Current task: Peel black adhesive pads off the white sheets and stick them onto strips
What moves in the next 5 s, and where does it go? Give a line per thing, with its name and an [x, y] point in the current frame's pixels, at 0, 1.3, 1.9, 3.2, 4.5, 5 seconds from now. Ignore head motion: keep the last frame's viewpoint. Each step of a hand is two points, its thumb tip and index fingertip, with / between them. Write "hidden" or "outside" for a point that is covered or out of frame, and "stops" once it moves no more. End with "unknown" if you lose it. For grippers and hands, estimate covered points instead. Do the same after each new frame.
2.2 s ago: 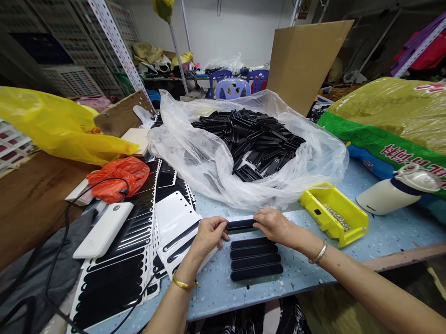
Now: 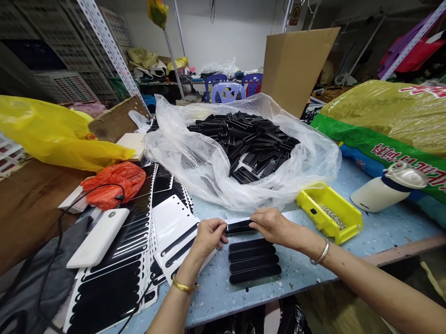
stack of black strips: [238, 227] [239, 227] [238, 226] [240, 227] [248, 227] [249, 226]
left hand: [230, 224]/[229, 228] [229, 227]/[229, 225] [230, 231]/[231, 224] [232, 223]/[230, 224] [243, 229]/[250, 224] [243, 228]/[249, 224]

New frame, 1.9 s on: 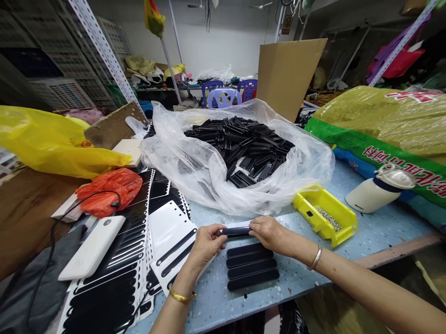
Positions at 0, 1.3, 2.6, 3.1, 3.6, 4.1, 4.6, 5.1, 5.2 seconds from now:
stack of black strips: [236, 231] [237, 231] [246, 231] stops
left hand: [228, 236]/[229, 229] [230, 228]/[228, 229] [241, 234]/[247, 229] [241, 233]/[247, 228] [241, 232]/[248, 229] [241, 233]/[246, 226] [241, 230]/[244, 228] stops

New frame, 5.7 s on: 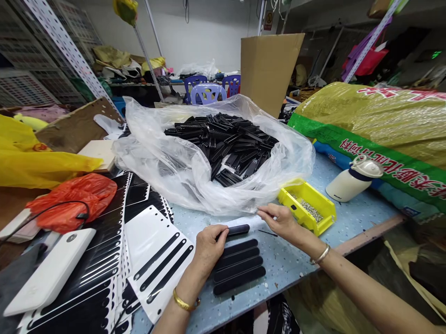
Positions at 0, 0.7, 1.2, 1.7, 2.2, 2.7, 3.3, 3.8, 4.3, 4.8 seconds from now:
thin metal pin: [268, 233] hidden hidden [265, 231] [258, 228] [249, 229] [247, 229] [249, 225] [249, 229] [248, 229]
left hand: [226, 230]/[230, 230] [229, 236]/[230, 227] [238, 233]/[240, 230] [237, 237]/[241, 236] [238, 237]/[243, 234] [240, 236]/[243, 237] stops
right hand: [257, 214]/[254, 214] [248, 235]/[244, 222] [245, 229]/[243, 233] [270, 231]/[273, 237] [264, 230]/[258, 230] [255, 228]/[251, 234] [254, 227]/[252, 234] [253, 224]/[249, 227] [253, 228]/[253, 234] [253, 231]/[250, 234]

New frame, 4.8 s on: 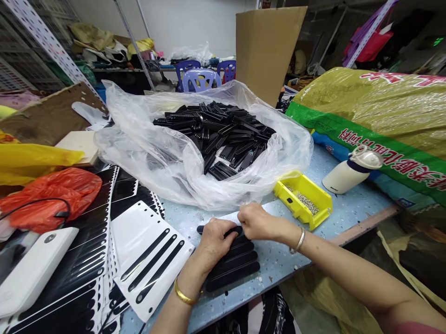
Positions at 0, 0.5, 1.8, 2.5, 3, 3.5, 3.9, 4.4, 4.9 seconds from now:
stack of black strips: [221, 230] [221, 230] [221, 231] [221, 230] [221, 230] [217, 228] [217, 231] [217, 227] [212, 212]
thin metal pin: [242, 224] [241, 224] hidden hidden hidden [245, 220] [243, 221] [247, 213] [231, 225]
left hand: [234, 233]/[240, 233] [235, 232]/[239, 230] [234, 233]/[238, 233] [234, 232]/[238, 233] [234, 233]/[239, 230] [226, 228]/[231, 224] [225, 230]/[230, 225] [225, 228]/[232, 225] [207, 200]/[199, 199]
right hand: [248, 225]/[244, 229] [246, 223]/[242, 226] [243, 223]/[241, 226] [245, 226]/[243, 228] [241, 226]/[241, 227] [248, 220]/[247, 228] [246, 221]/[244, 224] [250, 216]/[243, 216] [217, 231]/[222, 223]

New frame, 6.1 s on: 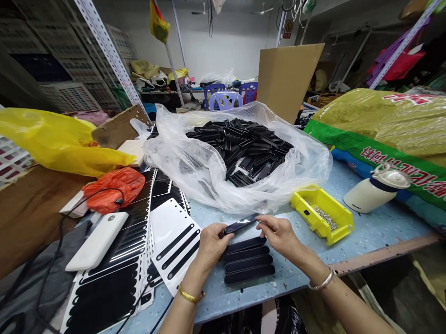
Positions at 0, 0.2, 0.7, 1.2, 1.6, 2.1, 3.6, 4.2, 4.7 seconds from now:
thin metal pin: [256, 220] [246, 228] [233, 231] [232, 226] [232, 226] [230, 228] stops
right hand: [260, 224]/[252, 219] [253, 227]/[246, 231] [239, 232]/[238, 241] [234, 231]/[234, 240] [236, 230]/[235, 239] [236, 233]/[233, 239] [237, 232]/[236, 240] [238, 236]/[230, 236] [237, 240]/[232, 242]

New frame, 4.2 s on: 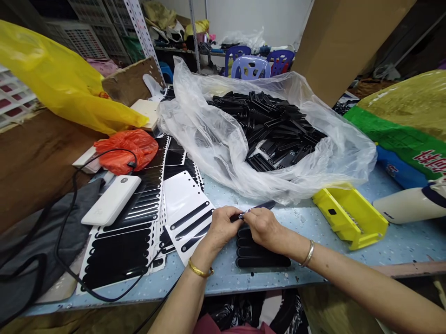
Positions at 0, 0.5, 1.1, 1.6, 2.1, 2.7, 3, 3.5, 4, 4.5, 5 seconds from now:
thin metal pin: [242, 213] [243, 214] hidden hidden hidden hidden hidden hidden [276, 207] [281, 213] hidden
left hand: [242, 220]/[247, 216] [241, 219]/[246, 215] [242, 219]/[246, 216] [241, 216]/[248, 212] [241, 217]/[246, 211] [240, 217]/[247, 203] [240, 217]/[247, 204] [244, 214]/[251, 204] [249, 213]/[255, 214] [246, 215]/[251, 214] [242, 212]/[247, 211]
right hand: [253, 222]/[243, 220] [251, 225]/[245, 226] [251, 223]/[245, 225] [251, 216]/[247, 224] [250, 218]/[248, 226] [250, 217]/[248, 224] [255, 211]/[251, 218] [256, 211]/[253, 218] [281, 212]/[273, 211] [280, 215]/[278, 218] [255, 214]/[253, 212]

